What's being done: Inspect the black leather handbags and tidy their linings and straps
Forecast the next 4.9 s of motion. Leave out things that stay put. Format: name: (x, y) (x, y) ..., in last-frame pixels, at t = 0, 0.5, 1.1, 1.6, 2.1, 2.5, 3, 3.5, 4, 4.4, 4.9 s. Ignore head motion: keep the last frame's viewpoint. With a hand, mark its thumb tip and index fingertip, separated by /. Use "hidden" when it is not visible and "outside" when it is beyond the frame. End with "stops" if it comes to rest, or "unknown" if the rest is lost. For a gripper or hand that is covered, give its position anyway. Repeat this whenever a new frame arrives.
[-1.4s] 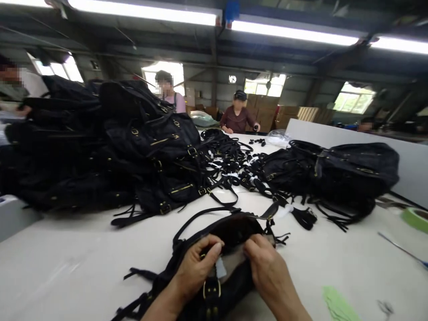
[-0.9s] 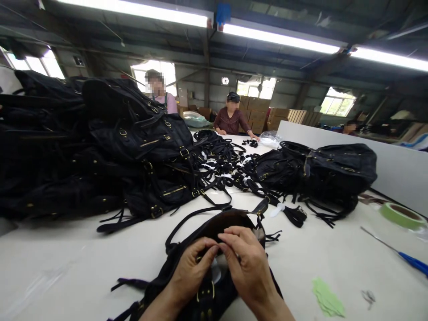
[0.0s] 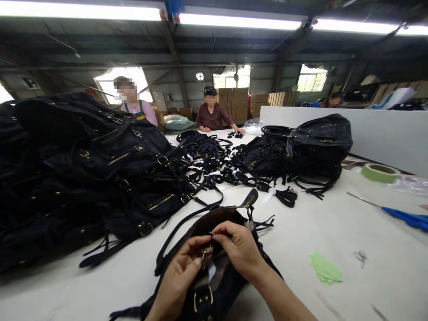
black leather handbag with gold buckles: (209, 272) (208, 269) (208, 270) (211, 269) (214, 266) (219, 269) (218, 272) (202, 277) (201, 281) (204, 283) (207, 280)
left hand: (204, 253)/(205, 240) (208, 252)/(206, 247) (209, 247)/(206, 241) (199, 246)/(191, 240) (173, 251)/(170, 257) (184, 252)/(180, 253) (193, 254)/(186, 247) (168, 258)/(160, 239) (175, 252)/(167, 245) (177, 257)/(168, 272) (188, 255)/(166, 269)
right hand: (216, 235)/(210, 235) (217, 241)/(211, 245) (215, 247)/(209, 254) (217, 244)/(216, 246) (225, 234)/(229, 236) (223, 237)/(226, 236) (198, 256)/(199, 257) (196, 255)/(195, 260) (187, 266)/(185, 269) stops

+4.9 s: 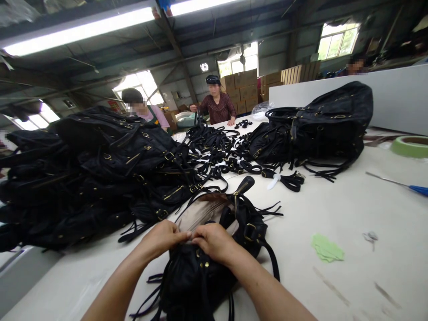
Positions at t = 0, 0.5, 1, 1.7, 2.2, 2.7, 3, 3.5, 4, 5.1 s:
black leather handbag with gold buckles: (209, 254) (207, 254) (203, 257) (206, 257) (207, 259) (207, 256) (206, 257) (206, 248) (199, 250) (196, 253)
left hand: (192, 234)/(174, 245) (182, 234)/(177, 245) (183, 250)/(183, 254) (179, 258)/(181, 258) (176, 252)/(180, 249) (179, 250)/(181, 252) (174, 226)/(174, 227) (189, 227)/(192, 225) (189, 233)/(191, 225) (186, 235)/(188, 237)
right hand: (193, 241)/(193, 244) (193, 243)/(194, 245) (188, 246)/(188, 250) (187, 251)/(186, 254) (184, 250)/(184, 253) (184, 247)/(183, 250) (193, 224)/(190, 229) (198, 215)/(201, 217) (191, 222)/(197, 225) (190, 231)/(193, 234)

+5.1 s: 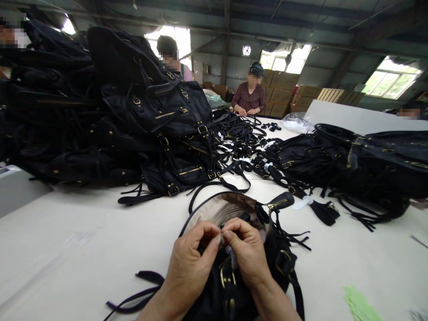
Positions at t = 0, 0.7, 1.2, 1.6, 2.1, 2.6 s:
black leather handbag with gold buckles: (229, 266) (229, 268) (239, 272) (232, 262) (247, 240) (235, 249)
left hand: (218, 235)/(221, 239) (219, 236)/(215, 244) (214, 233)/(213, 218) (212, 235)/(203, 218) (196, 191)/(198, 173) (204, 212)/(198, 167)
right hand: (222, 232)/(224, 236) (222, 234)/(222, 238) (268, 214)/(262, 207) (268, 220)/(275, 213) (317, 217)/(305, 202) (316, 215)/(293, 198)

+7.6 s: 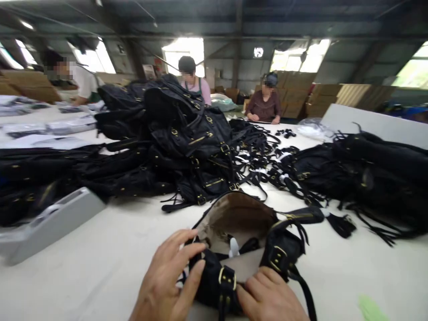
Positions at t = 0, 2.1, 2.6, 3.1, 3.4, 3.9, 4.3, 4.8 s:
black leather handbag with gold buckles: (237, 259) (265, 228) (242, 231) (241, 242) (240, 241) (245, 249) stops
right hand: (245, 291)/(240, 296) (329, 187)/(330, 197) (330, 280)/(341, 288) (301, 314)/(305, 310) (302, 301)/outside outside outside outside

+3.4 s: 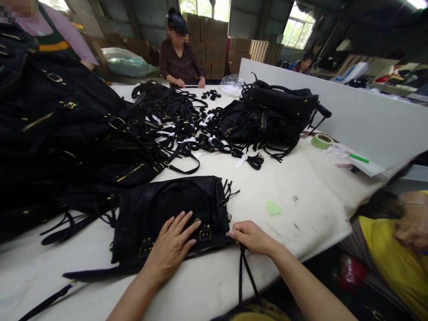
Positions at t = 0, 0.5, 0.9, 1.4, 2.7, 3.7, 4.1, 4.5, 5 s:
black leather handbag with gold buckles: (171, 221) (173, 227) (179, 224) (179, 226) (171, 253) (116, 261) (93, 264) (175, 237) (176, 230)
left hand: (193, 238)/(200, 222) (209, 260)/(210, 258) (241, 255)/(236, 255) (223, 255)/(221, 263) (40, 313)/(64, 286) unknown
right hand: (229, 234)/(242, 242) (240, 242)/(238, 242) (247, 249)/(246, 249) (249, 240)/(248, 238) (158, 300)/(151, 309) unknown

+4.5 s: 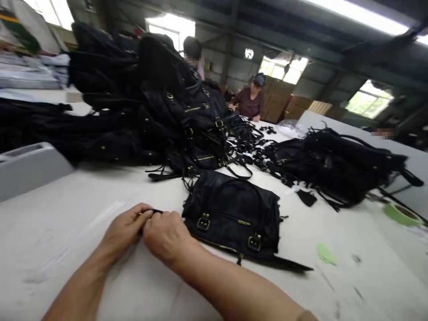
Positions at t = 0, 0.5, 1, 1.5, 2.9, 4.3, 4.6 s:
left hand: (153, 212)/(153, 214) (153, 210)/(151, 209) (162, 216)/(158, 216) (183, 246)/(180, 242) (245, 259)/(252, 261) (250, 244)/(260, 237) (249, 243)/(259, 237)
right hand: (150, 227)/(151, 224) (154, 236)/(157, 235) (192, 253)/(193, 258) (176, 270)/(180, 271) (262, 282)/(262, 275) (248, 272)/(246, 279) (262, 276)/(253, 275)

